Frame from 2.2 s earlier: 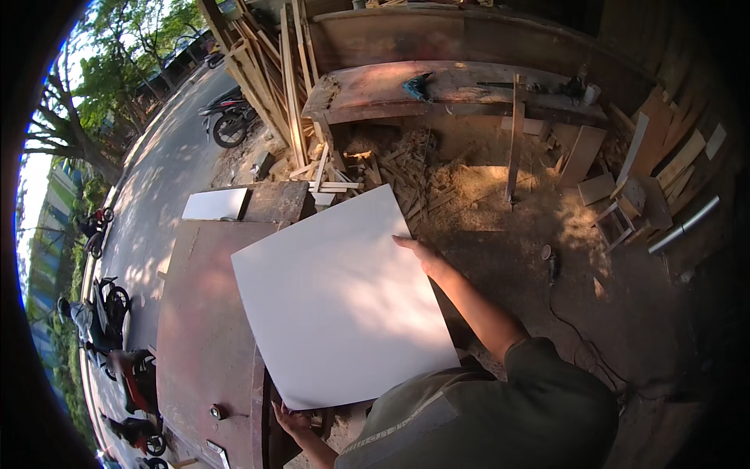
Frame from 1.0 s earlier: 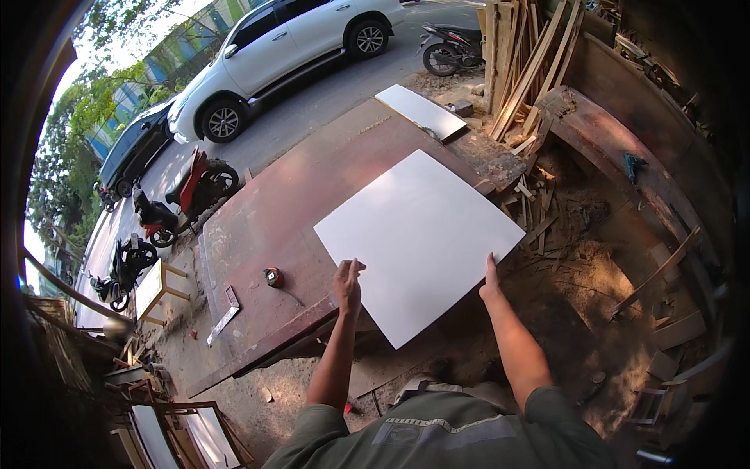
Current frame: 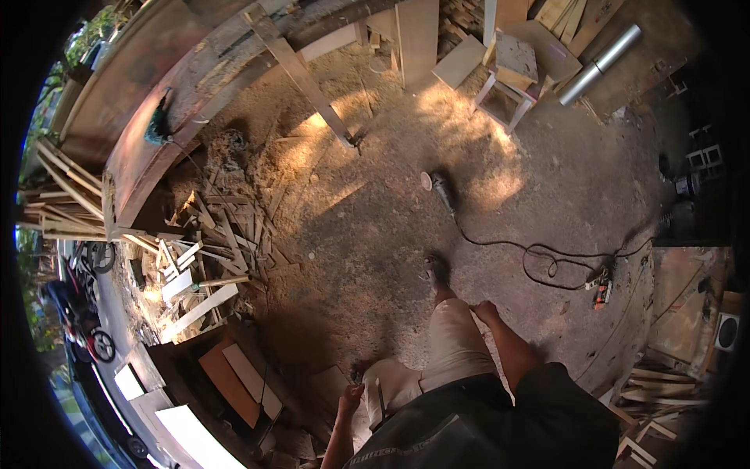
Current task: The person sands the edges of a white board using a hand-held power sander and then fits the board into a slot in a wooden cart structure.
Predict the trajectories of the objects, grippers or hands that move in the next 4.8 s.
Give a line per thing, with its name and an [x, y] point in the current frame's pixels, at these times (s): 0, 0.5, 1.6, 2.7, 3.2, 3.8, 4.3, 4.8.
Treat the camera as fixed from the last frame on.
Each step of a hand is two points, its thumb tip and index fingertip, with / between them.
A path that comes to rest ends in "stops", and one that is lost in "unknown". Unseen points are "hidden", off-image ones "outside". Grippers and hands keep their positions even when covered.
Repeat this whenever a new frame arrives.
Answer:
large white square board: [197, 439] [197, 439] [197, 439] [197, 439] [216, 456] [229, 458] stops
hand-held power disc sander: [443, 190] [443, 190] [204, 302] [150, 383] [152, 436] outside outside [180, 446]
left hand: [364, 385]/[354, 382] [429, 355]/[390, 340] [323, 365]/[324, 348] [273, 468]/[290, 468] outside outside stops
right hand: [465, 304]/[478, 308] [458, 213]/[476, 206] [224, 342]/[228, 307] [132, 374]/[145, 373] [133, 430]/[149, 436] outside outside [186, 455]/[177, 443]

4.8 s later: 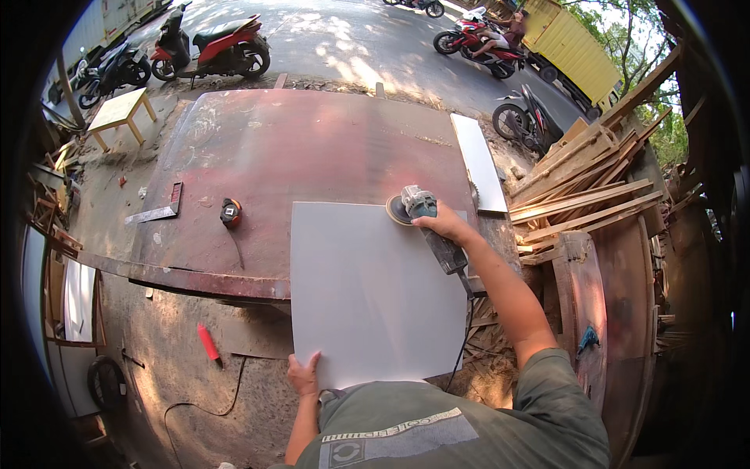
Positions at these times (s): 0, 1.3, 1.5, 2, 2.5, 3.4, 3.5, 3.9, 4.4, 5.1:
hand-held power disc sander: [434, 230] [397, 217] [346, 213] [438, 218] [496, 246] [480, 346] [478, 363] [472, 418] [495, 337] [415, 243]
left hand: [320, 353]/[301, 357] [322, 353]/[303, 360] [322, 354]/[302, 362] [321, 354]/[303, 358] [323, 353]/[304, 354] [321, 353]/[304, 352] [320, 353]/[303, 351] [320, 348]/[302, 347] [319, 346]/[303, 346] [322, 343]/[323, 343]
right hand: [416, 222]/[426, 207] [375, 210]/[380, 207] [322, 209]/[331, 207] [418, 209]/[426, 212] [500, 225]/[493, 229] [483, 334]/[478, 339] [482, 353]/[475, 358] [483, 405]/[470, 411] [503, 323]/[491, 329] [401, 260]/[400, 215]

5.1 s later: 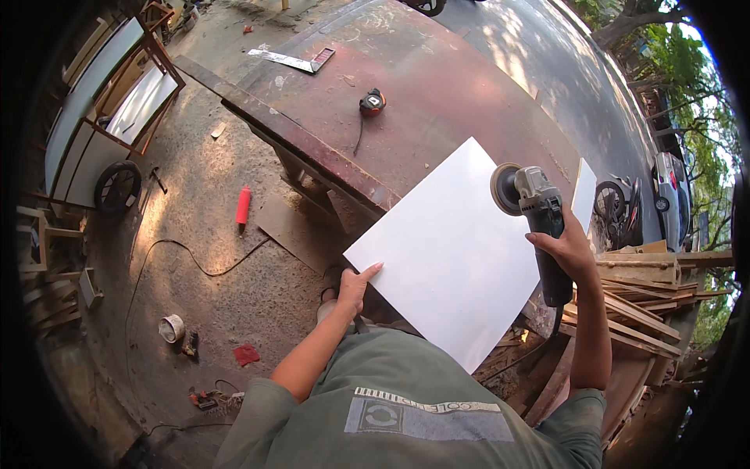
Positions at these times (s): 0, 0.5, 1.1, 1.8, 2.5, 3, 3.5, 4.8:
large white square board: [455, 252] [460, 247] [447, 254] [456, 250] [498, 258] stops
hand-held power disc sander: [545, 232] [389, 257] [469, 193] [541, 211] [485, 403] [392, 333] [403, 333] [489, 372]
left hand: [380, 267]/[377, 268] [405, 306]/[400, 293] [403, 307]/[400, 305] [404, 304]/[402, 307] [468, 245]/[463, 229] unknown
right hand: [531, 237]/[543, 203] [373, 275]/[383, 244] [454, 194]/[470, 179] [530, 205]/[543, 196] [471, 399]/[493, 402] [375, 344]/[415, 330] [385, 339]/[424, 333] [490, 366]/[490, 367]

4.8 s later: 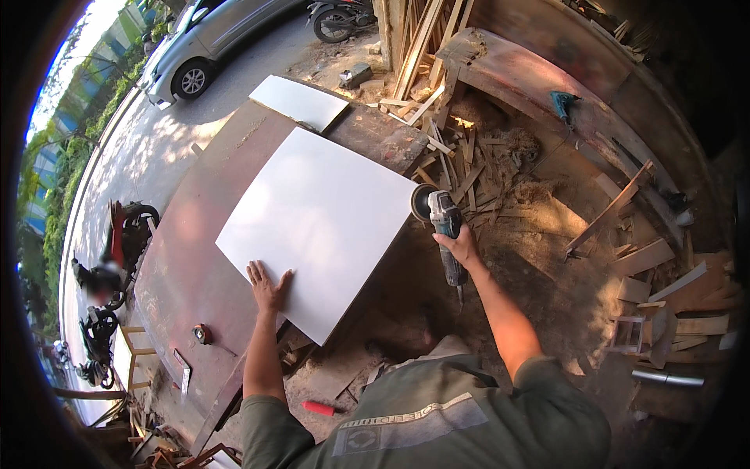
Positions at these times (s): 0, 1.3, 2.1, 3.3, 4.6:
large white square board: [316, 225] [316, 225] [316, 225] [316, 225] [335, 234]
hand-held power disc sander: [446, 232] [460, 291] [447, 271] [460, 244] [506, 300]
right hand: [437, 234]/[443, 228] [459, 282]/[458, 279] [452, 252]/[437, 260] [457, 230]/[447, 239] [519, 283]/[503, 285]

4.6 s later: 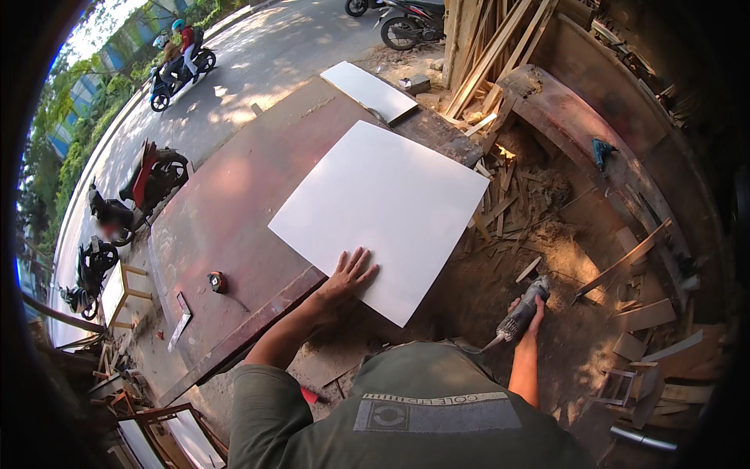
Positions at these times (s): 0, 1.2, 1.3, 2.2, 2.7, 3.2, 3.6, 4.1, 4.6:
large white square board: [382, 215] [391, 202] [391, 200] [390, 200] [390, 200] [387, 200] [387, 198] [386, 204] [280, 255]
hand-held power disc sander: [524, 310] [476, 299] [478, 303] [490, 299] [501, 298] [480, 295] [483, 313] [531, 337] [532, 313]
left hand: [353, 290]/[375, 267] [403, 260]/[414, 232] [407, 261]/[415, 233] [404, 263]/[414, 232] [404, 261]/[417, 232] [399, 259]/[416, 232] [345, 224]/[324, 210] [310, 214]/[306, 229] [231, 306]/[242, 305]
right hand: [539, 295]/[524, 295] [491, 285]/[476, 285] [492, 285]/[477, 285] [501, 282]/[484, 284] [509, 280]/[492, 285] [493, 282]/[476, 285] [504, 300]/[484, 302] [550, 327]/[534, 325] [550, 301]/[533, 300]

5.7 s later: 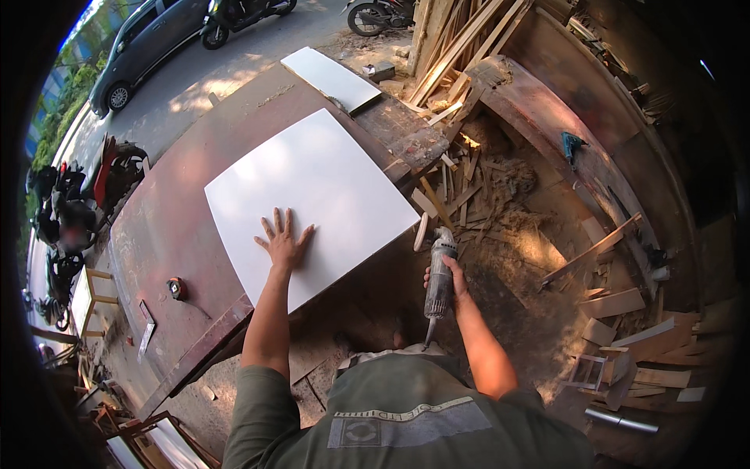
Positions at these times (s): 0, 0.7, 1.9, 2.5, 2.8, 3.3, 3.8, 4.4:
large white square board: [309, 205] [309, 205] [307, 212] [301, 242] [332, 212] [355, 210] stops
hand-held power disc sander: [441, 273] [469, 242] [485, 301] [495, 282] [498, 295] [475, 326] [449, 322] [456, 318]
right hand: [449, 256]/[434, 266] [466, 228]/[456, 239] [498, 283]/[482, 288] [506, 265]/[491, 271] [512, 282]/[495, 286] [489, 314]/[472, 314] [461, 307]/[445, 309] [467, 304]/[451, 306]

